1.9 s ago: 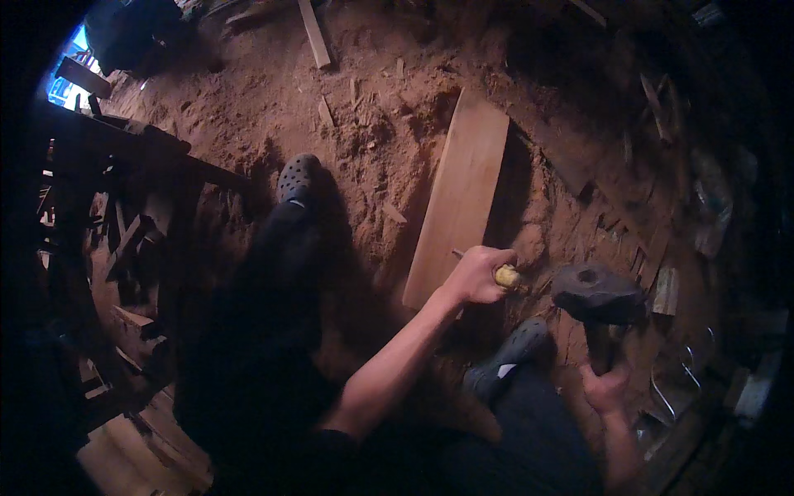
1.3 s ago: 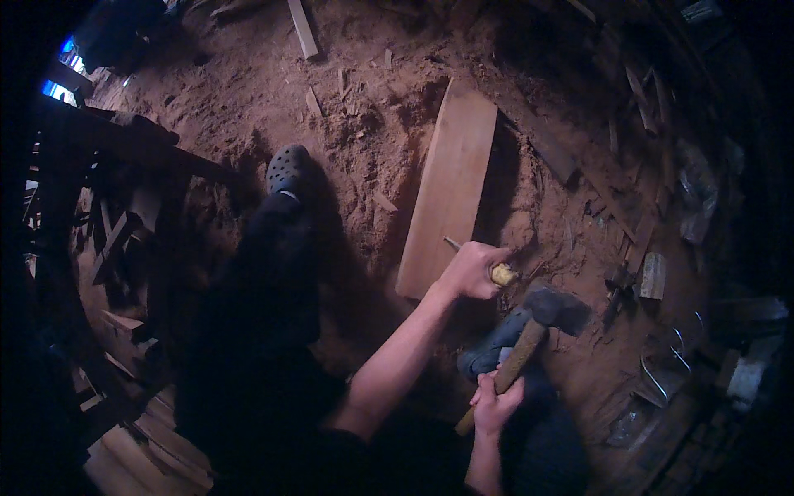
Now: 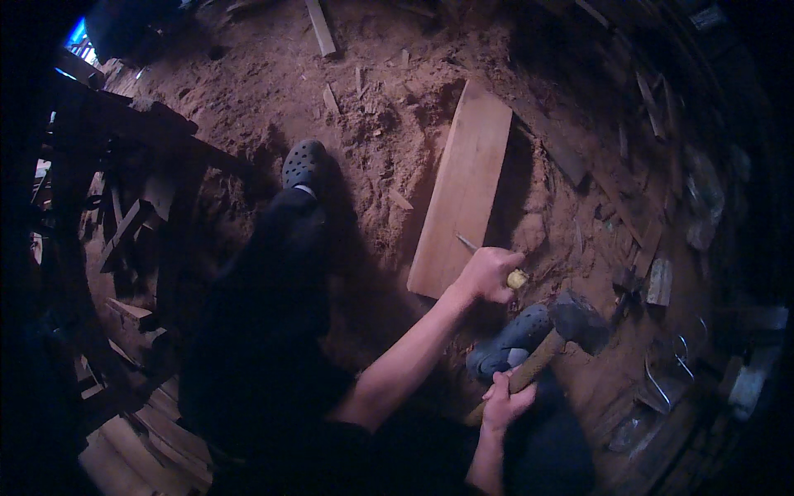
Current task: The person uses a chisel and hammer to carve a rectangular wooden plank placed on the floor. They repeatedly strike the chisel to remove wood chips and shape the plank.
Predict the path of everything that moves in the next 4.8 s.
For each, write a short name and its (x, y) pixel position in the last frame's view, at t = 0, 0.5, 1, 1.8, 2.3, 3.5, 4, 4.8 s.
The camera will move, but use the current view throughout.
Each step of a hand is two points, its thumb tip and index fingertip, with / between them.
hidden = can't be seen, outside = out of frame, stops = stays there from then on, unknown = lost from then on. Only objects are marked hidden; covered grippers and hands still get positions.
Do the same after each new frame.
chisel with yellow handle: (514, 278) (517, 255) (518, 264) (513, 264) stops
hammer with wooden handle: (551, 346) (557, 352) (541, 323) (541, 330) (569, 349) (538, 330) (537, 315) (560, 338)
left hand: (510, 287)/(510, 269) (518, 266)/(514, 244) (519, 274)/(517, 256) (517, 270)/(510, 256) (510, 274)/(506, 255) stops
right hand: (499, 373)/(512, 370) (507, 375)/(519, 373) (510, 353)/(534, 339) (506, 363)/(541, 346) (514, 366)/(553, 356) (502, 364)/(534, 347) (505, 356)/(520, 344) (510, 361)/(528, 350)

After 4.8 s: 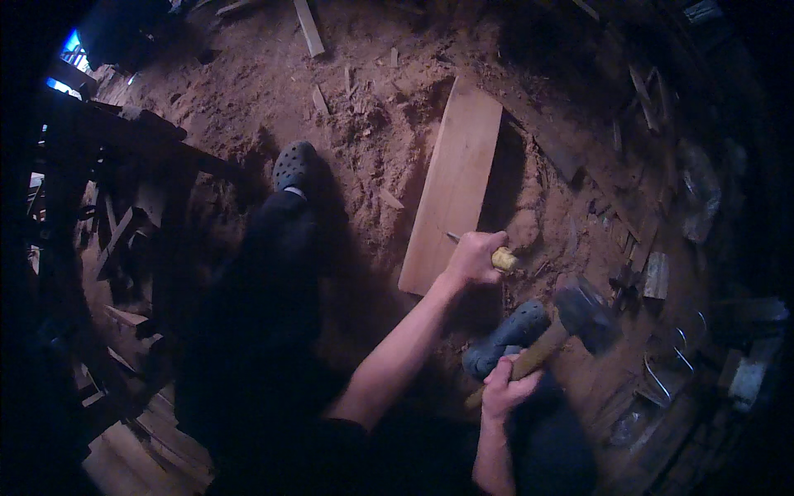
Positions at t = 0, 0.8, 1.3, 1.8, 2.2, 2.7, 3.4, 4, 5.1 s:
chisel with yellow handle: (501, 258) (506, 253) (545, 272) (514, 270) (509, 270) (511, 266) (510, 265) (498, 264) (512, 267)
hammer with wooden handle: (553, 336) (526, 337) (546, 335) (550, 338) (537, 335) (565, 360) (560, 351) (507, 317) (550, 337)
left hand: (503, 268)/(494, 252) (505, 257)/(500, 240) (530, 279)/(536, 251) (509, 278)/(509, 259) (508, 277)/(502, 261) (510, 277)/(506, 259) (507, 275)/(504, 256) (508, 271)/(496, 255) (509, 274)/(508, 255)
right hand: (503, 361)/(522, 349) (495, 369)/(510, 358) (506, 366)/(520, 357) (510, 368)/(523, 357) (500, 366)/(514, 356) (510, 367)/(525, 356) (505, 363)/(523, 352) (483, 359)/(511, 345) (508, 367)/(522, 355)

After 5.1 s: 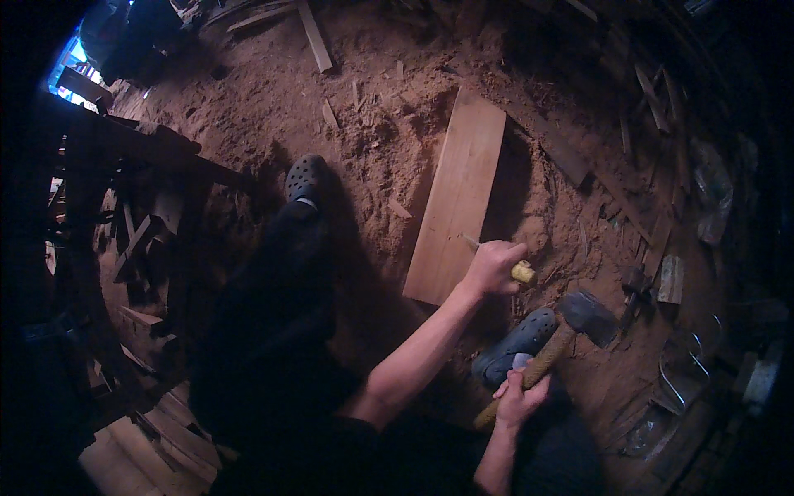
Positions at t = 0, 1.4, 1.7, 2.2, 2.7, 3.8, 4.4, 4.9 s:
chisel with yellow handle: (520, 272) (516, 275) (517, 269) (507, 264) (508, 264) (511, 257) (503, 260) (494, 258)
hammer with wooden handle: (558, 342) (554, 339) (546, 333) (543, 325) (564, 349) (534, 308) (530, 314) (540, 332)
left hand: (517, 279)/(515, 260) (515, 280)/(508, 263) (517, 277)/(509, 259) (512, 272)/(502, 254) (515, 272)/(500, 256) (515, 268)/(511, 250) (509, 269)/(500, 254) (496, 268)/(493, 250)
right hand: (515, 373)/(530, 360) (507, 368)/(523, 357) (519, 363)/(537, 352) (513, 356)/(533, 349) (507, 363)/(527, 353) (498, 342)/(532, 329) (499, 345)/(515, 340) (506, 352)/(520, 351)

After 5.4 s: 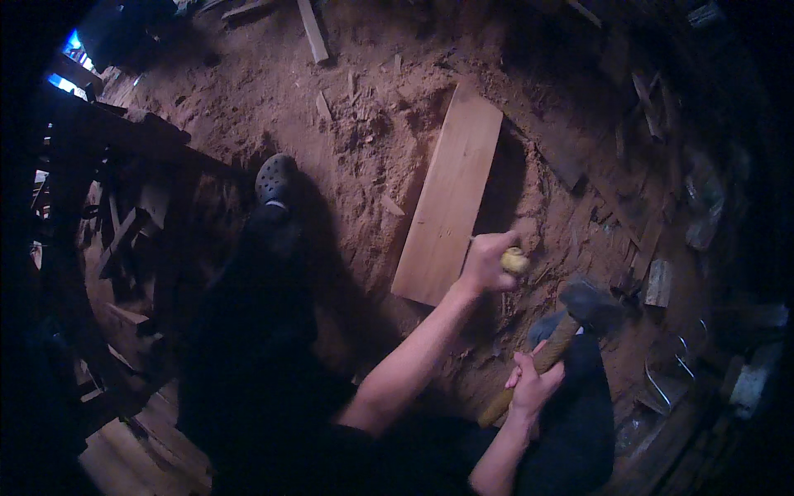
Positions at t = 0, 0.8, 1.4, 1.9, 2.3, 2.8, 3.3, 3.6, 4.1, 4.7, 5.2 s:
chisel with yellow handle: (511, 260) (497, 260) (501, 257) (496, 260) (495, 265) (494, 260) (495, 258) (495, 257) (495, 255) (502, 249) (455, 218)
hammer with wooden handle: (561, 335) (532, 317) (547, 320) (528, 316) (543, 339) (533, 336) (530, 334) (526, 325) (528, 326) (527, 325) (540, 333)
left hand: (518, 273)/(513, 251) (506, 268)/(494, 253) (504, 271)/(498, 255) (502, 271)/(494, 253) (502, 272)/(494, 254) (501, 267)/(492, 250) (509, 267)/(495, 249) (505, 266)/(496, 247) (504, 265)/(495, 246) (504, 251)/(503, 234) (482, 223)/(470, 219)
right hand: (519, 352)/(533, 347) (512, 339)/(532, 332) (517, 343)/(533, 336) (512, 345)/(528, 337) (516, 349)/(532, 339) (510, 349)/(524, 344) (505, 340)/(513, 341) (504, 344)/(517, 341) (505, 342)/(520, 338) (503, 351)/(518, 347) (504, 355)/(517, 351)

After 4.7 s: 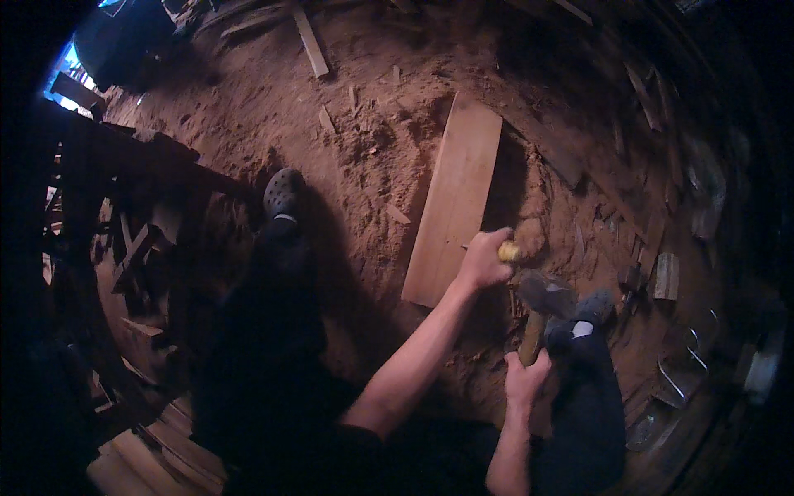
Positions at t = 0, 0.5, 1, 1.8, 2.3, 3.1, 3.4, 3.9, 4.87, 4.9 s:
chisel with yellow handle: (506, 252) (458, 224) (454, 235) (509, 264) (510, 268) (507, 266) (504, 267) (503, 263) (496, 273) (495, 277)
hammer with wooden handle: (535, 325) (548, 333) (545, 332) (545, 332) (533, 320) (538, 339) (531, 332) (553, 334) (522, 334) (528, 341)
left hand: (508, 254)/(506, 237) (485, 227)/(473, 225) (477, 243)/(466, 239) (515, 271)/(506, 256) (518, 277)/(509, 262) (514, 273)/(508, 259) (515, 275)/(506, 260) (507, 275)/(505, 261) (504, 278)/(499, 263) (504, 280)/(499, 264)

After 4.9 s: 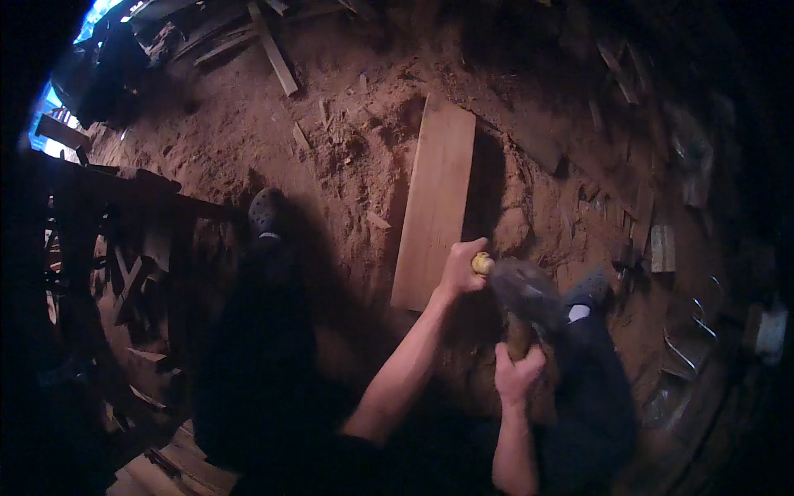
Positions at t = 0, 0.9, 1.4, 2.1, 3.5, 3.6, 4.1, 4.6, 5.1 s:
chisel with yellow handle: (480, 263) (477, 254) (476, 253) (473, 254) (486, 241) (458, 211) (474, 246) (473, 238) (473, 237)
hammer with wooden handle: (520, 324) (513, 313) (512, 323) (504, 316) (540, 309) (539, 312) (535, 312) (509, 288) (530, 301)
left hand: (489, 265)/(483, 250) (490, 258)/(481, 250) (493, 259)/(476, 251) (493, 258)/(480, 249) (495, 235)/(484, 230) (483, 215)/(471, 212) (482, 248)/(470, 239) (488, 246)/(472, 235) (482, 241)/(470, 231)
right hand: (504, 339)/(514, 334) (502, 334)/(510, 335) (496, 335)/(507, 328) (492, 332)/(504, 325) (509, 336)/(516, 334) (509, 334)/(516, 331) (502, 335)/(512, 332) (491, 312)/(515, 292) (496, 320)/(526, 293)

